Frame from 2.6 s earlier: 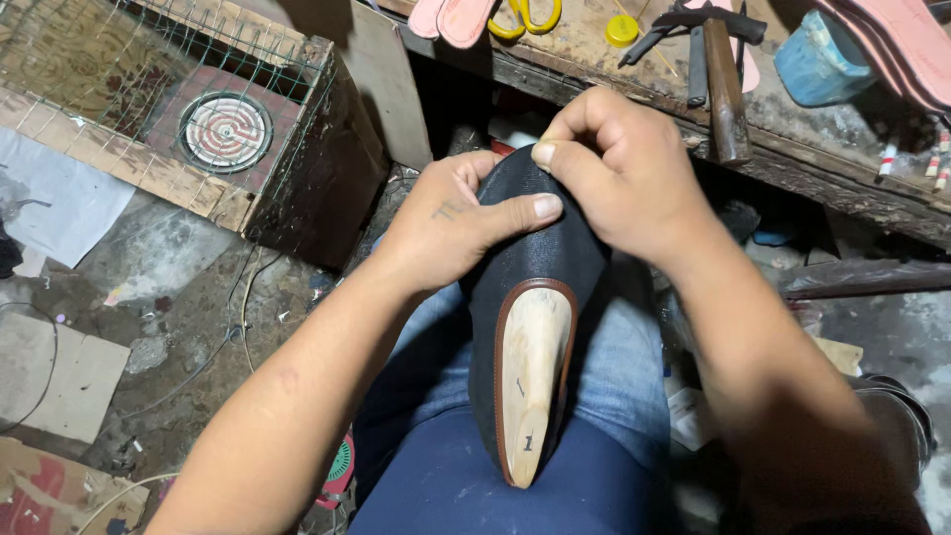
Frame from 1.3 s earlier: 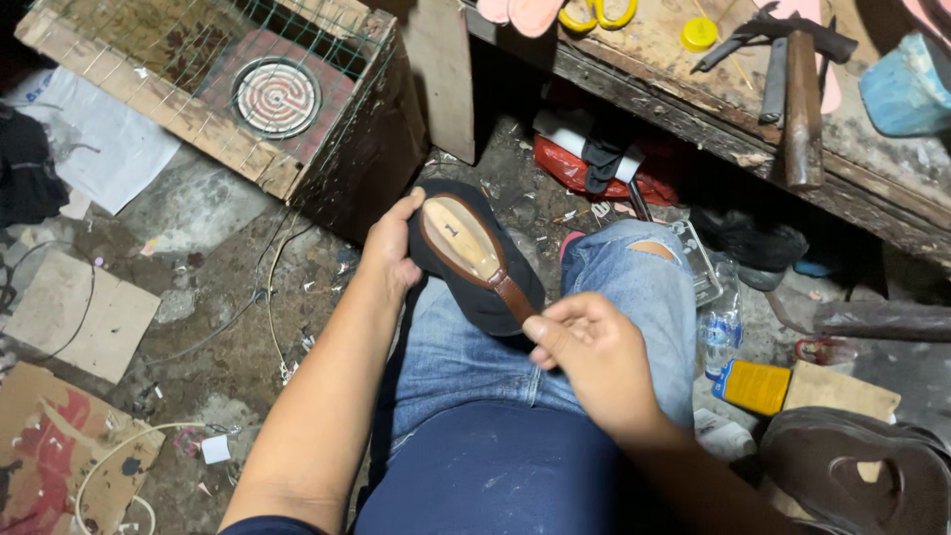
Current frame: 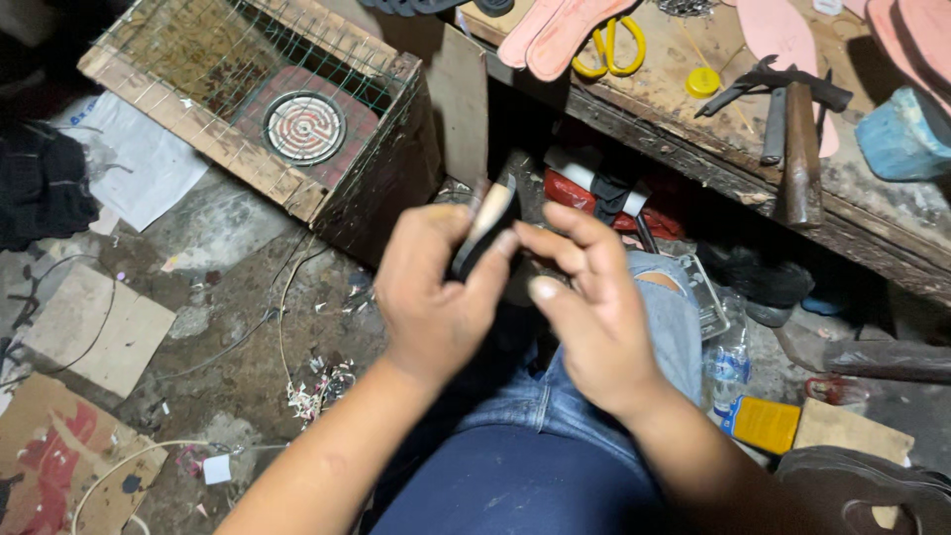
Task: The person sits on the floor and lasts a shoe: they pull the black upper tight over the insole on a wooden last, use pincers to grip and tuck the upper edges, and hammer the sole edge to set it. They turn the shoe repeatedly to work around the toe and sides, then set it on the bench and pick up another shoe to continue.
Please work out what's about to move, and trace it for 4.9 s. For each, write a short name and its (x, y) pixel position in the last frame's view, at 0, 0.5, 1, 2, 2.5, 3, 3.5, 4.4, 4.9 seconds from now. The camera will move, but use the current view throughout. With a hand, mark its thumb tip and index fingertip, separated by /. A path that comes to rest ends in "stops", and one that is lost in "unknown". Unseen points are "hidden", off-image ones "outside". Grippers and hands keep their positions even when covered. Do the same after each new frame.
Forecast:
black shoe on wooden last: (493, 238) (621, 275) (590, 328) (575, 310) (583, 326) (485, 232) (489, 233) (481, 232) (472, 236)
wooden-handled hammer: (799, 140) (799, 140) (799, 140) (799, 140) (799, 140) (800, 135) (712, 84) (679, 98) (679, 98)
grey-handled metal pincers: (758, 94) (758, 94) (758, 94) (758, 94) (758, 94) (758, 94) (758, 94) (774, 73) outside
left hand: (509, 239)/(474, 216) (611, 325)/(590, 269) (616, 309)/(605, 277) (587, 280)/(598, 257) (599, 313)/(606, 283) (487, 228)/(482, 184) (492, 221)/(485, 178) (486, 221)/(474, 187) (478, 225)/(461, 193)
right hand: (539, 290)/(553, 211) (648, 268)/(699, 219) (635, 273)/(622, 241) (631, 220)/(609, 205) (598, 294)/(612, 239) (758, 189)/(829, 157) (700, 130)/(736, 109) (791, 74)/(790, 94) (888, 100)/(934, 71)

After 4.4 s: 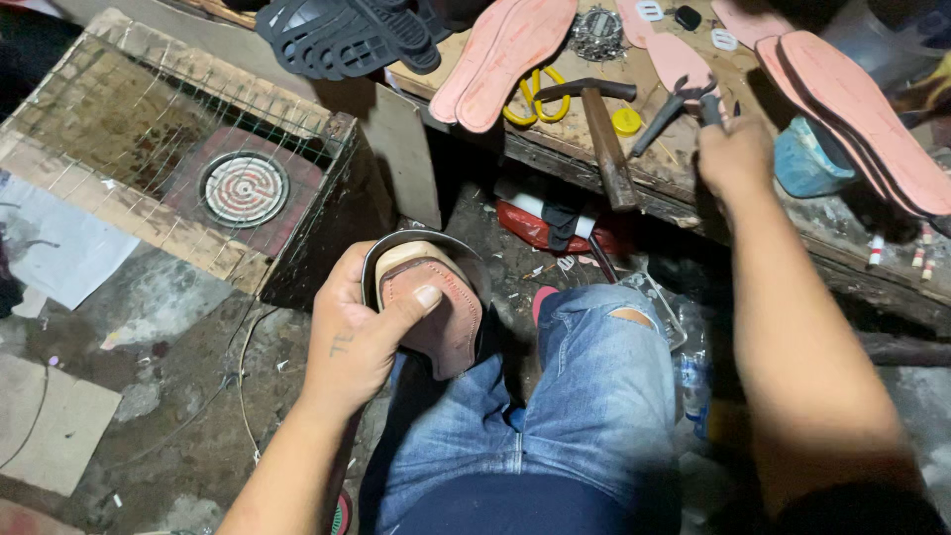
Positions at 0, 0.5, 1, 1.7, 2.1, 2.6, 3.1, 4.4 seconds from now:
black shoe on wooden last: (428, 302) (418, 309) (482, 352) (502, 373) (492, 316) (449, 296) (415, 271) (385, 304)
grey-handled metal pincers: (687, 111) (843, 65) (598, 412) (628, 441) (534, 317) (484, 284) (433, 265) (409, 343)
left hand: (430, 292)/(416, 256) (422, 299)/(402, 266) (513, 367)/(503, 323) (567, 427)/(584, 387) (500, 336)/(491, 274) (445, 281)/(443, 232) (385, 246)/(393, 225) (352, 272)/(345, 257)
right hand: (701, 113)/(703, 129) (783, 139)/(817, 112) (608, 460)/(577, 426) (633, 501)/(637, 442) (530, 350)/(553, 307) (489, 320)/(507, 280) (432, 291)/(446, 249) (436, 372)/(426, 321)

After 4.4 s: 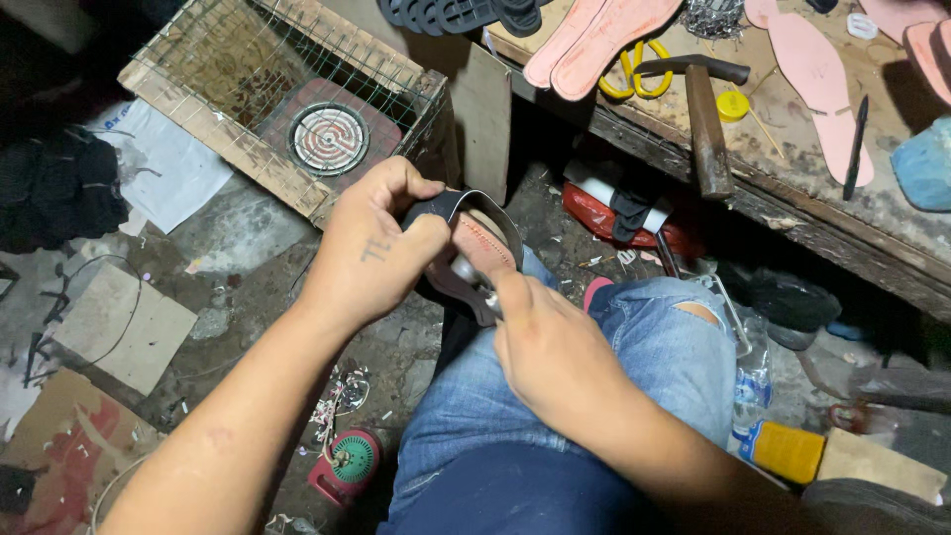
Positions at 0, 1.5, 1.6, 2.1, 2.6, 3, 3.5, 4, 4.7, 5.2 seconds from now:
black shoe on wooden last: (465, 253) (541, 284) (601, 314) (601, 368) (602, 364) (593, 364) (627, 368) (532, 249) (495, 258) (497, 279)
wooden-handled hammer: (706, 122) (820, 186) (811, 283) (777, 384) (828, 406) (737, 384) (744, 165) (719, 112) (726, 136) (726, 136)
grey-handled metal pincers: (481, 294) (793, 156) (793, 156) (793, 156) (793, 156) (793, 156) (793, 156) (809, 147) (836, 132) (591, 348)
left hand: (439, 216)/(434, 201) (539, 294)/(531, 235) (577, 318)/(592, 255) (676, 319)/(683, 310) (653, 327)/(680, 307) (648, 327)/(671, 312) (669, 367)/(683, 309) (537, 248)/(522, 181) (504, 282)/(490, 220) (508, 299)/(505, 249)
right hand: (502, 328)/(500, 276) (734, 249)/(760, 224) (745, 318)/(765, 286) (737, 399)/(739, 394) (778, 402)/(771, 426) (708, 411)/(730, 397) (731, 205)/(756, 161) (719, 127)/(748, 102) (842, 118)/(823, 123) (614, 383)/(565, 352)

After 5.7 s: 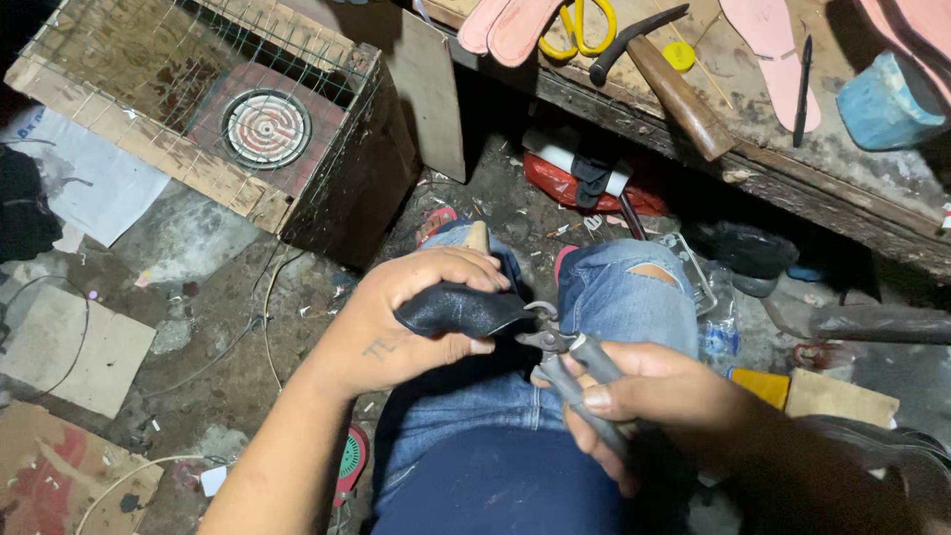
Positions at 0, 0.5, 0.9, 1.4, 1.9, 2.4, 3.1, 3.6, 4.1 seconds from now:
black shoe on wooden last: (461, 302) (433, 265) (435, 274) (433, 282) (503, 274) (512, 279) (519, 278) (523, 275) (510, 290)
grey-handled metal pincers: (576, 367) (542, 324) (543, 351) (544, 346) (515, 279) (493, 299) (494, 315) (495, 304) (536, 313)
left hand: (481, 347)/(481, 293) (455, 282)/(442, 234) (447, 300)/(439, 254) (451, 311)/(441, 262) (453, 264)/(442, 240) (454, 285)/(466, 255) (473, 282)/(480, 263) (474, 299)/(476, 268) (455, 340)/(459, 266)
right hand: (592, 395)/(567, 411) (552, 348)/(525, 335) (573, 378)/(520, 347) (543, 373)/(536, 378) (516, 300)/(521, 269) (509, 341)/(519, 311) (517, 362)/(522, 330) (508, 337)/(514, 307) (527, 336)/(542, 304)

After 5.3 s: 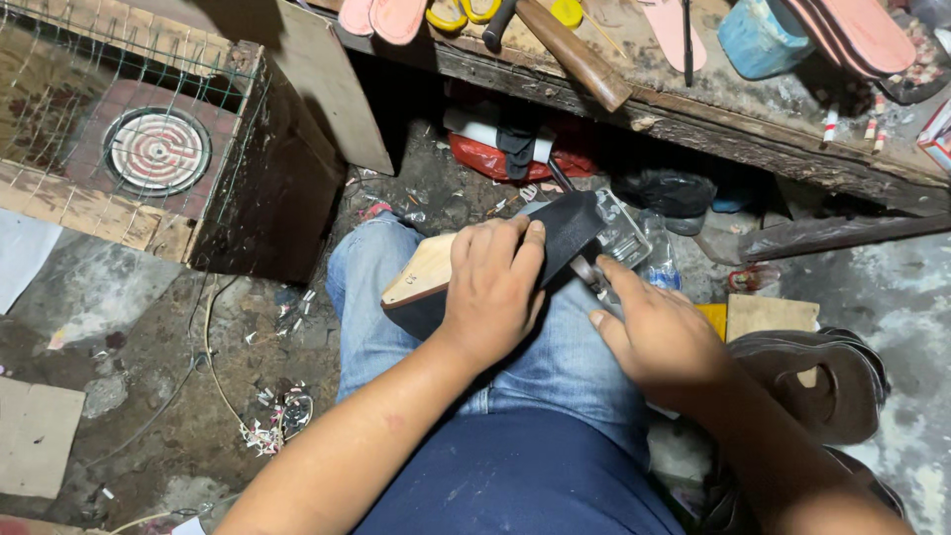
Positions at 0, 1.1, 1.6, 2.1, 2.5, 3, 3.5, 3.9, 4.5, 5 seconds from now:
black shoe on wooden last: (498, 265) (508, 243) (497, 260) (493, 260) (498, 257) (506, 267) (495, 250) (504, 247) (494, 280) (500, 258)
grey-handled metal pincers: (591, 279) (586, 236) (573, 273) (568, 274) (547, 244) (552, 278) (578, 268) (562, 279) (622, 296) (596, 269)
left hand: (537, 285)/(540, 224) (534, 243)/(532, 194) (538, 266)/(545, 222) (536, 266)/(543, 219) (528, 236)/(537, 199) (530, 256)/(545, 217) (534, 244)/(520, 203) (533, 262)/(524, 204) (530, 310)/(557, 239) (535, 276)/(554, 208)
right hand: (599, 317)/(610, 260) (586, 271)/(584, 241) (576, 301)/(583, 251) (575, 305)/(582, 275) (542, 268)/(561, 245) (566, 314)/(582, 299) (576, 295)/(594, 263) (563, 306)/(569, 287) (626, 328)/(625, 330) (573, 268)/(577, 273)

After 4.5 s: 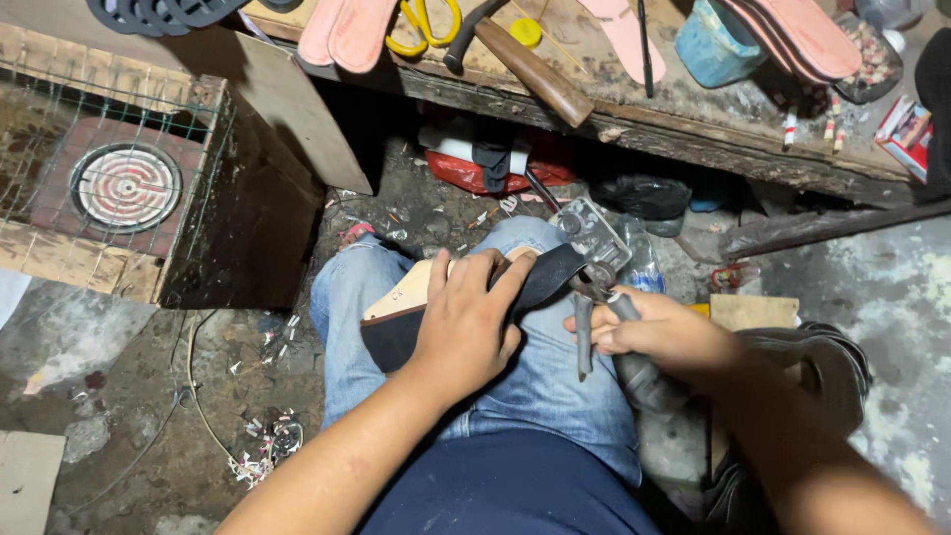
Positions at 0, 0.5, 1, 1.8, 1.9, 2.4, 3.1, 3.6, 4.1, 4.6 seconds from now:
black shoe on wooden last: (468, 302) (473, 280) (467, 278) (472, 272) (475, 277) (463, 291) (470, 291) (476, 285) (473, 294) (482, 284)
grey-handled metal pincers: (599, 309) (572, 283) (566, 282) (557, 262) (561, 292) (541, 285) (556, 293) (556, 283) (573, 291) (566, 284)
left hand: (507, 330)/(527, 258) (509, 296)/(524, 227) (512, 284)/(527, 222) (531, 268)/(525, 228) (529, 274)/(524, 236) (508, 293)/(522, 246) (524, 280)/(524, 234) (529, 279)/(528, 234) (536, 283)/(527, 242) (538, 279)/(533, 239)
right hand: (604, 341)/(604, 343) (548, 283)/(554, 287) (565, 312)/(560, 263) (545, 282)/(556, 257) (548, 308)/(536, 295) (547, 304)/(558, 288) (546, 317)/(552, 276) (543, 291)/(559, 282) (569, 318)/(566, 280) (551, 289)/(566, 282)

